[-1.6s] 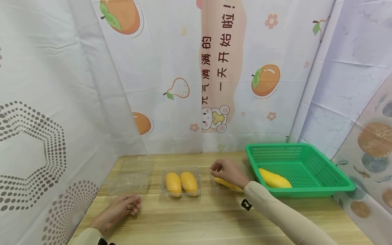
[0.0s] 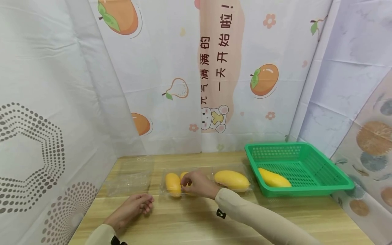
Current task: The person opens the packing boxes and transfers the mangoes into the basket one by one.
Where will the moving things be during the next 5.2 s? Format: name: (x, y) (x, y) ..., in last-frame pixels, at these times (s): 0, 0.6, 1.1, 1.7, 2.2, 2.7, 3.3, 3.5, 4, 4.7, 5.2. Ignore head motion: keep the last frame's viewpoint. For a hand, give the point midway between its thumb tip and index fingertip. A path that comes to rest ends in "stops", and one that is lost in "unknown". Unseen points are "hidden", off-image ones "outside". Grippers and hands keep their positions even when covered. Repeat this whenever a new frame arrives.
left hand: (149, 201) (154, 201) (157, 200) stops
right hand: (180, 191) (168, 196) (162, 200) (158, 199) (158, 200) (158, 200) (157, 196) (158, 195) stops

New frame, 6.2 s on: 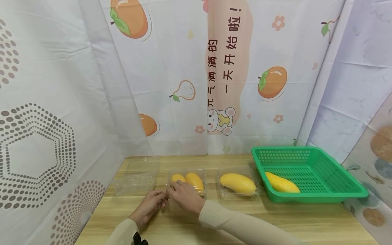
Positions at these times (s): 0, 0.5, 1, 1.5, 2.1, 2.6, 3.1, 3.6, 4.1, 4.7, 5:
clear plastic clamshell box: (187, 183) (187, 183) (186, 183) (185, 182) (186, 179) (186, 178) (186, 177) (186, 175) stops
right hand: (169, 195) (178, 189) (177, 182) (184, 174) (192, 165) (199, 159) (200, 156) (202, 153) (202, 158) (203, 164) (203, 166)

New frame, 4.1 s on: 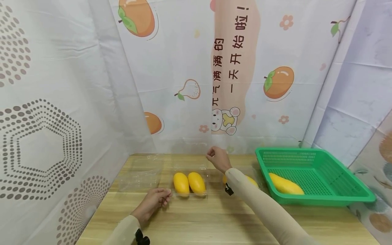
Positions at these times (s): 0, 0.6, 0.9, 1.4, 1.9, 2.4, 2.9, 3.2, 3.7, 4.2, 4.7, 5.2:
right hand: (206, 157) (206, 163) (206, 165) (208, 168) (210, 171) (209, 172) (208, 169) (200, 168) (192, 175) (192, 185) (193, 189) (191, 189)

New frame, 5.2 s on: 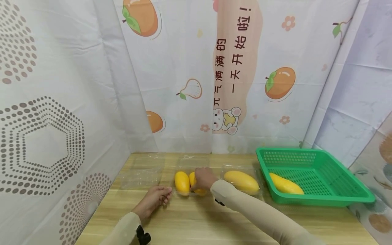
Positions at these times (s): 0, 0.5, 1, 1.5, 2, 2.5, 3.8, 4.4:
small yellow mango: (196, 182) (195, 179) (193, 176) (192, 176) (190, 174) (191, 171) (198, 166) (204, 163)
right hand: (192, 188) (193, 185) (191, 179) (190, 178) (188, 176) (190, 174) (197, 169) (202, 166)

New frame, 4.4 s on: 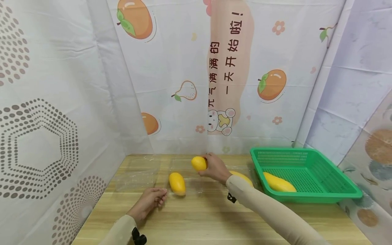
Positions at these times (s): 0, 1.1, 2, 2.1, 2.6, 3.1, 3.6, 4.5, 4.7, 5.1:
small yellow mango: (200, 164) (214, 161) (224, 159) (225, 159) (231, 157) (236, 157) (242, 156) (254, 156) (257, 155) (262, 156)
right hand: (198, 167) (212, 163) (222, 162) (223, 162) (229, 160) (235, 158) (240, 158) (252, 156) (256, 155) (260, 155)

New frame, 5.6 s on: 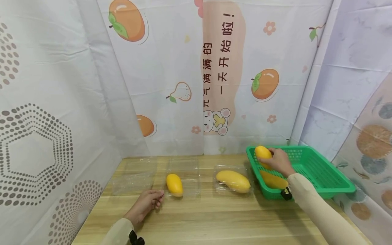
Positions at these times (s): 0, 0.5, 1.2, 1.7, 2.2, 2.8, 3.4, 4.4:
small yellow mango: (264, 156) (271, 159) (279, 165) (284, 168) (287, 173) (289, 176) (288, 177) (287, 180)
right hand: (263, 156) (271, 161) (278, 167) (285, 171) (289, 180) (294, 182) (290, 180) (271, 166)

